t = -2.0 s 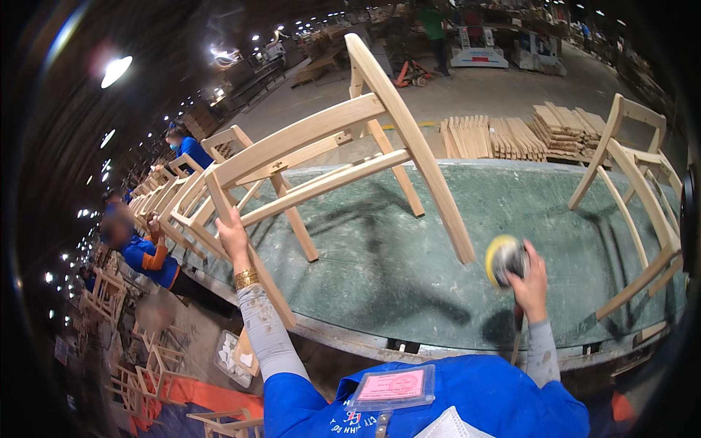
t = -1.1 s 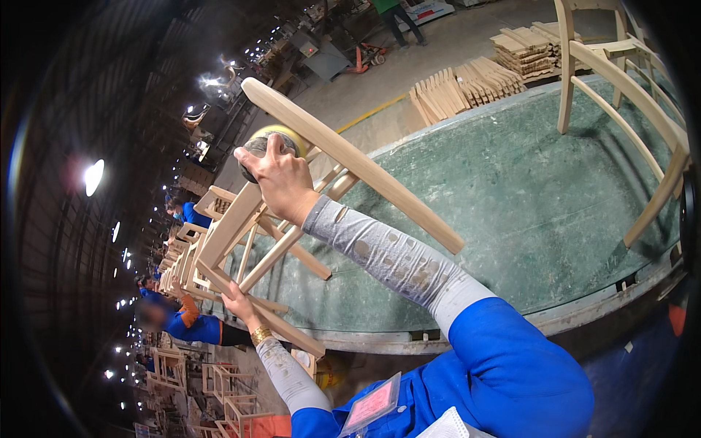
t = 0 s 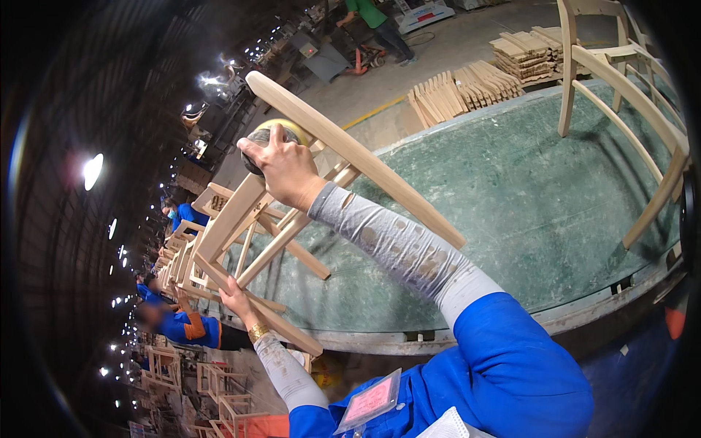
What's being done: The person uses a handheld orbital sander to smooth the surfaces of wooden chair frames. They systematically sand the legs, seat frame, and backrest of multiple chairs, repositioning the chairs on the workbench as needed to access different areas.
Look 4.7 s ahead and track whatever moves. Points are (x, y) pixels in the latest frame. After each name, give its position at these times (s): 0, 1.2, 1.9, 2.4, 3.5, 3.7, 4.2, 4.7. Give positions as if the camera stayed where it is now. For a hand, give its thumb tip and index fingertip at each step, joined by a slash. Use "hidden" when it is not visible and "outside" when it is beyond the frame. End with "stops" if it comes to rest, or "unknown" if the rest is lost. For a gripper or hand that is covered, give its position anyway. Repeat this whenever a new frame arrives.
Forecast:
wooden chair frame: (283, 224) (293, 208) (292, 201) (286, 203) (293, 213) (292, 212) (293, 209) (296, 179)
orbital sander with yellow pad: (271, 146) (323, 292) (436, 222) (360, 166) (282, 146) (272, 155) (290, 140) (240, 241)
left hand: (228, 275)/(227, 275) (229, 270)/(225, 270) (224, 259)/(224, 262) (229, 263)/(229, 267) (230, 272)/(230, 273) stops
right hand: (269, 169)/(242, 146) (343, 297)/(295, 268) (449, 246)/(432, 215) (367, 182)/(346, 144) (280, 172)/(257, 136) (277, 173)/(249, 140) (290, 164)/(266, 131) (261, 252)/(229, 212)

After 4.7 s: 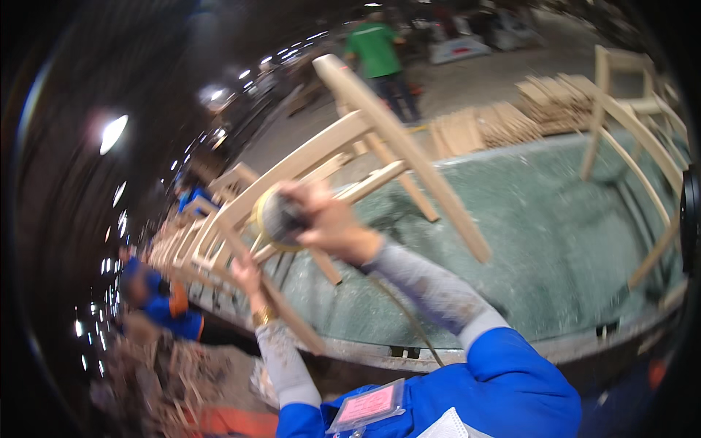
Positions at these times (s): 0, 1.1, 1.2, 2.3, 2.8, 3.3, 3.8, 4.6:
wooden chair frame: (334, 175) (287, 208) (287, 208) (286, 228) (291, 235) (281, 207) (287, 201) (303, 223)
orbital sander with yellow pad: (283, 217) (200, 206) (202, 213) (214, 254) (224, 256) (249, 275) (281, 244) (395, 324)
left hand: (247, 250)/(247, 252) (304, 284)/(298, 270) (304, 284)/(297, 270) (313, 300)/(310, 273) (316, 297)/(308, 271) (319, 298)/(310, 275) (327, 308)/(319, 286) (353, 346)/(365, 334)
right hand: (300, 233)/(279, 185) (235, 186)/(208, 175) (234, 189)/(207, 179) (252, 232)/(222, 223) (263, 241)/(233, 230) (287, 272)/(252, 259) (314, 248)/(296, 210) (323, 312)/(331, 275)

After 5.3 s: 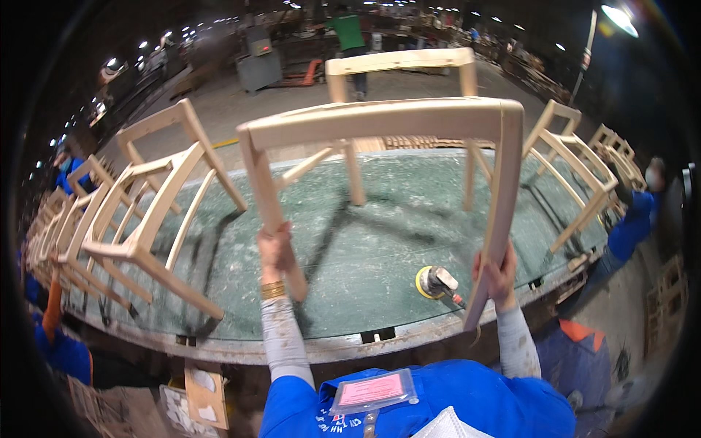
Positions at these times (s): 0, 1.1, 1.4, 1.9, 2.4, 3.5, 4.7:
wooden chair frame: (378, 126) (394, 106) (397, 109) (406, 102) (403, 100) (407, 106) (415, 106)
orbital sander with yellow pad: (437, 283) (416, 286) (497, 199) (530, 131) (540, 111) (546, 116) (541, 162)
left hand: (291, 222)/(286, 225) (294, 180)/(283, 180) (305, 205)/(292, 201) (313, 234)/(300, 225) (311, 229)/(299, 218) (318, 238)/(306, 227) (315, 200)/(295, 185)
right hand: (485, 258)/(485, 241) (428, 292)/(429, 264) (507, 218)/(532, 183) (536, 139)/(547, 105) (546, 122)/(553, 89) (547, 122)/(558, 91) (546, 169)/(568, 147)

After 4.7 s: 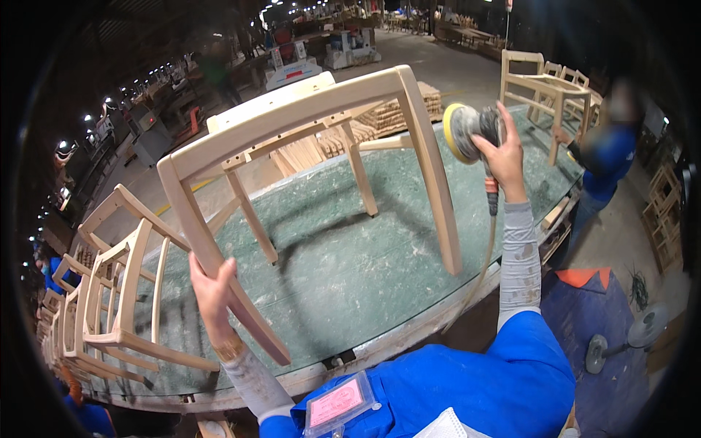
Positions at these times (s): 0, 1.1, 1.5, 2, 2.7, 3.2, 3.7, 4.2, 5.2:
wooden chair frame: (301, 129) (291, 161) (357, 196) (385, 169) (374, 237) (386, 253) (405, 244) (374, 229) (420, 192)
orbital sander with yellow pad: (473, 132) (452, 255) stops
left hand: (231, 260)/(213, 250) (183, 239)/(168, 200) (274, 146)/(293, 99) (304, 130)/(332, 76) (381, 174)/(395, 154) (402, 204)/(411, 165) (407, 195)/(419, 155) (395, 203)/(401, 160) (401, 218)/(397, 165)
right hand: (476, 141)/(497, 107) (428, 282)/(422, 275) (357, 324)/(340, 314) (363, 328)/(343, 324) (433, 421)/(430, 419) outside outside outside (411, 257)/(413, 251)

